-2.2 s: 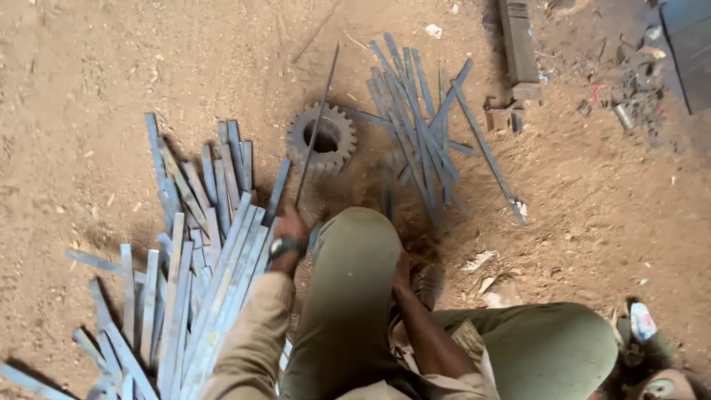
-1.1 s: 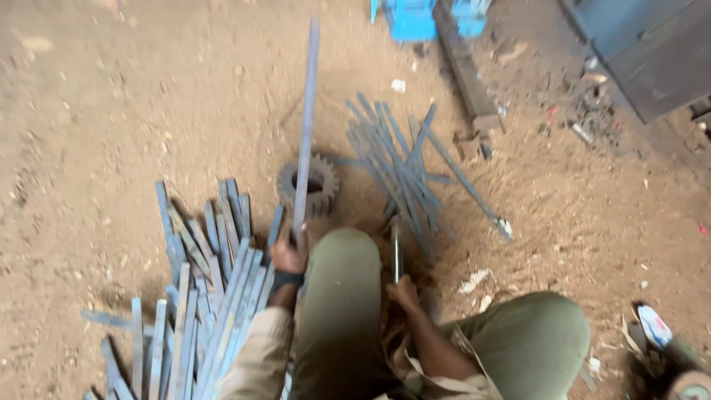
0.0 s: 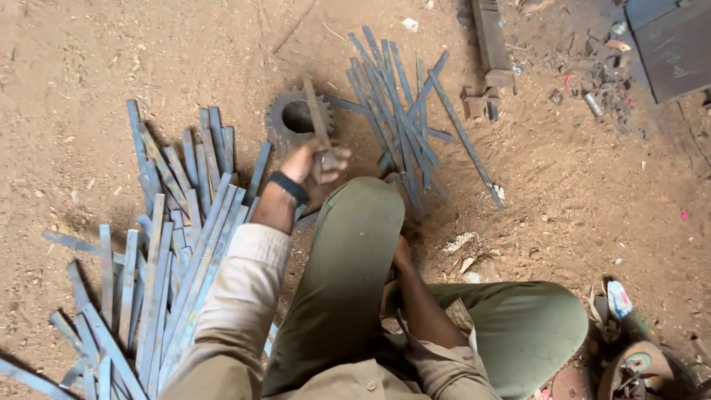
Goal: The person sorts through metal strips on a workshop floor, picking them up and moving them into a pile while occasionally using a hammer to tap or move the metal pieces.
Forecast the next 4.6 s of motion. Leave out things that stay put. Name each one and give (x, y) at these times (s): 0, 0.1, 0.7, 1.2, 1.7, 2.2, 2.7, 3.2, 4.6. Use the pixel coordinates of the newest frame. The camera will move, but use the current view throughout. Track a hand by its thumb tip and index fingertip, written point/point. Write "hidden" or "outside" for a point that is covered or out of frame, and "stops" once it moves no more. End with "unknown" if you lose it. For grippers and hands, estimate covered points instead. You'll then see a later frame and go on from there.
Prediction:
hammer with dark handle: (394, 183) (392, 182) (385, 168) (343, 144) (383, 186) (380, 203) (378, 184) (340, 134) (376, 194)
flat blue-grey metal strip: (318, 120) (316, 114) (316, 106) (314, 99) (314, 103) (314, 79) (312, 94) stops
left hand: (319, 141)/(336, 142) (321, 129)/(338, 132) (293, 164)/(291, 172) (295, 170)/(288, 164) (316, 135)/(331, 139) (310, 84)/(335, 97) (313, 154)/(298, 150) (307, 182)/(296, 172) (314, 114)/(322, 116)
right hand: (379, 228)/(380, 231) (379, 229)/(381, 233) (387, 228)/(385, 230) (352, 201)/(359, 201) (376, 242)/(390, 235) (364, 243)/(390, 242) (372, 233)/(375, 236) (367, 174)/(360, 179) (369, 238)/(388, 226)

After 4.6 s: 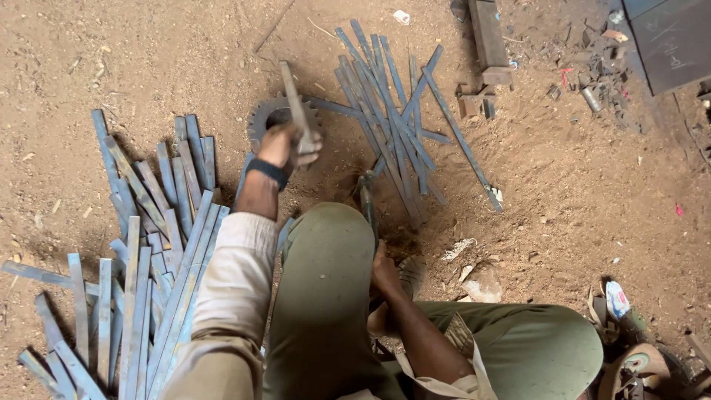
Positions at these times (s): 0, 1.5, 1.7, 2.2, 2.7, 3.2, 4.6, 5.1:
hammer with dark handle: (369, 208) hidden hidden hidden hidden hidden (362, 201) (360, 197)
flat blue-grey metal strip: (295, 107) (183, 283) hidden hidden hidden hidden hidden hidden
flat blue-grey metal strip: hidden hidden hidden hidden (244, 321) (236, 288) (291, 92) (277, 117)
left hand: (296, 129)/(306, 130) (170, 369)/(150, 376) (160, 361)/(141, 361) (156, 337)/(134, 348) (199, 373)/(171, 363) (192, 346)/(186, 335) (289, 108)/(309, 113) (265, 203)/(263, 198)
right hand: (363, 257)/(383, 241) (354, 255)/(362, 240) (353, 253)/(361, 238) (353, 255)/(361, 241) (351, 255)/(359, 241) (346, 254)/(353, 240) (358, 259)/(374, 247) (355, 248)/(358, 245)

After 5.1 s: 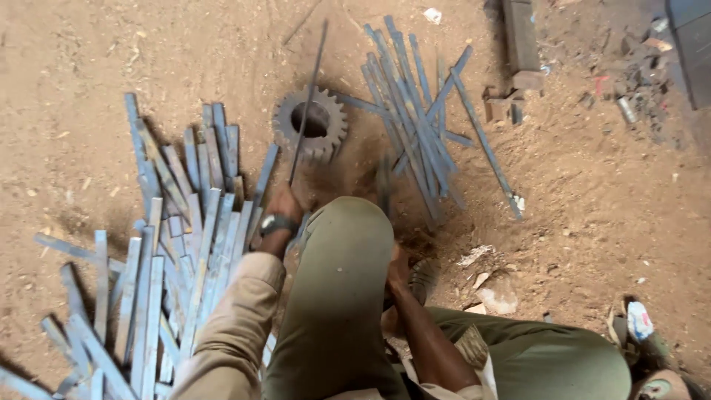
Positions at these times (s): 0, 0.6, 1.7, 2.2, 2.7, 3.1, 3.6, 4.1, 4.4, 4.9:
hammer with dark handle: (384, 191) (335, 144) (383, 191) (393, 180) (398, 163) (369, 113) (363, 71) (381, 145) (405, 207) (399, 175)
flat blue-grey metal strip: (308, 106) (303, 134) (303, 134) (317, 106) (300, 112) (298, 111) (282, 168) (278, 171) (305, 132) (313, 118)
left hand: (291, 191)/(288, 185) (285, 242)/(269, 222) (289, 206)/(296, 205) (312, 137)/(332, 146) (272, 187)/(269, 203) (279, 198)/(276, 211) (265, 259)/(269, 272) (275, 266)/(263, 266) (291, 193)/(295, 197) (310, 144)/(332, 159)
right hand: (376, 242)/(379, 239) (363, 201)/(359, 207) (374, 232)/(383, 226) (380, 233)/(379, 238) (382, 219)/(388, 216) (369, 172)/(378, 164) (354, 153)/(372, 140) (371, 211)/(377, 204) (385, 240)/(393, 245) (381, 221)/(379, 223)

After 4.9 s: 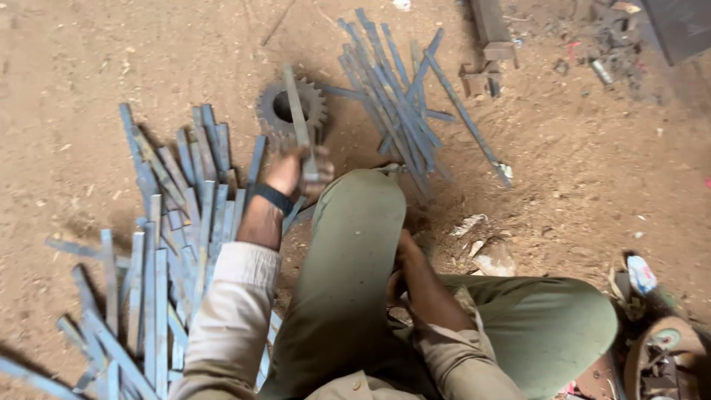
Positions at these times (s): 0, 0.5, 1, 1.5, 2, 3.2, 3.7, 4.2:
hammer with dark handle: (391, 172) (403, 108) (359, 110) (352, 113) (387, 186) (375, 142) (343, 121) (333, 122)
flat blue-grey metal strip: (300, 122) (295, 153) (302, 156) (299, 166) (295, 158) (307, 85) (308, 102) (311, 106)
left hand: (299, 146)/(321, 159) (284, 239)/(282, 258) (284, 256)/(282, 273) (279, 267)/(276, 285) (283, 226)/(291, 230) (308, 187)/(287, 170) (308, 194)/(293, 184) (298, 201)/(293, 200)
right hand: (378, 217)/(377, 220) (383, 180)/(391, 172) (360, 180)/(368, 176) (349, 170)/(355, 165) (377, 223)/(383, 227) (384, 211)/(387, 214) (354, 186)/(359, 187) (355, 188)/(356, 195)

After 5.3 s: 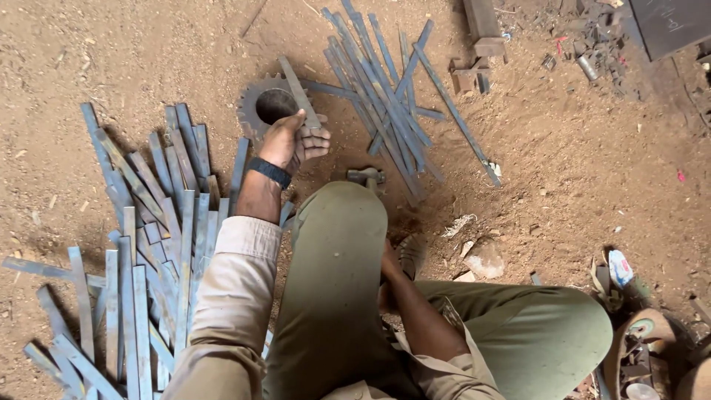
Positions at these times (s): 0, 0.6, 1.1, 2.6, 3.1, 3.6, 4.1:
hammer with dark handle: (371, 184) (363, 170) (305, 134) (384, 209) (382, 209) (453, 192) (407, 76)
flat blue-grey metal strip: (300, 93) (282, 89) (274, 125) (308, 94) (287, 103) (292, 102) (276, 129)
left hand: (301, 110)/(324, 119) (262, 191)/(254, 189) (247, 222)/(245, 226) (306, 121)/(320, 123) (286, 134)/(293, 137) (286, 192)/(270, 194) (273, 228)/(261, 237)
right hand: (362, 237)/(365, 228) (362, 225)/(363, 233) (326, 196)/(336, 180) (355, 254)/(376, 250) (368, 240)/(365, 249) (361, 184)/(371, 181) (369, 151)/(381, 142)

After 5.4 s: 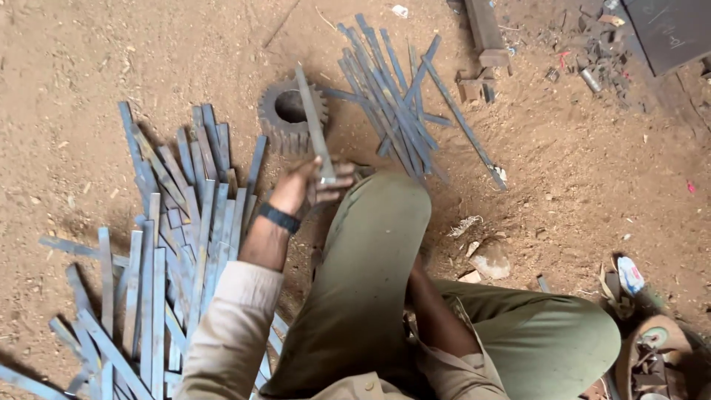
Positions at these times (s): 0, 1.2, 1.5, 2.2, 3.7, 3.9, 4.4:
hammer with dark handle: (364, 172) (403, 110) (338, 137) (333, 130) (387, 193) (374, 153) (331, 135)
flat blue-grey metal strip: (314, 124) (308, 96) (311, 104) (298, 159) (300, 117) (299, 116) (296, 133)
left hand: (315, 159)/(337, 163) (299, 175)/(296, 190) (303, 186)/(296, 197) (293, 270)/(294, 265) (285, 192)/(277, 195) (282, 207)/(277, 209) (281, 237)/(272, 239)
right hand: (370, 237)/(374, 236) (384, 188)/(379, 185) (359, 192)/(355, 193) (348, 179)/(346, 182) (377, 219)/(380, 230) (375, 205)/(380, 207) (346, 180)/(358, 159)

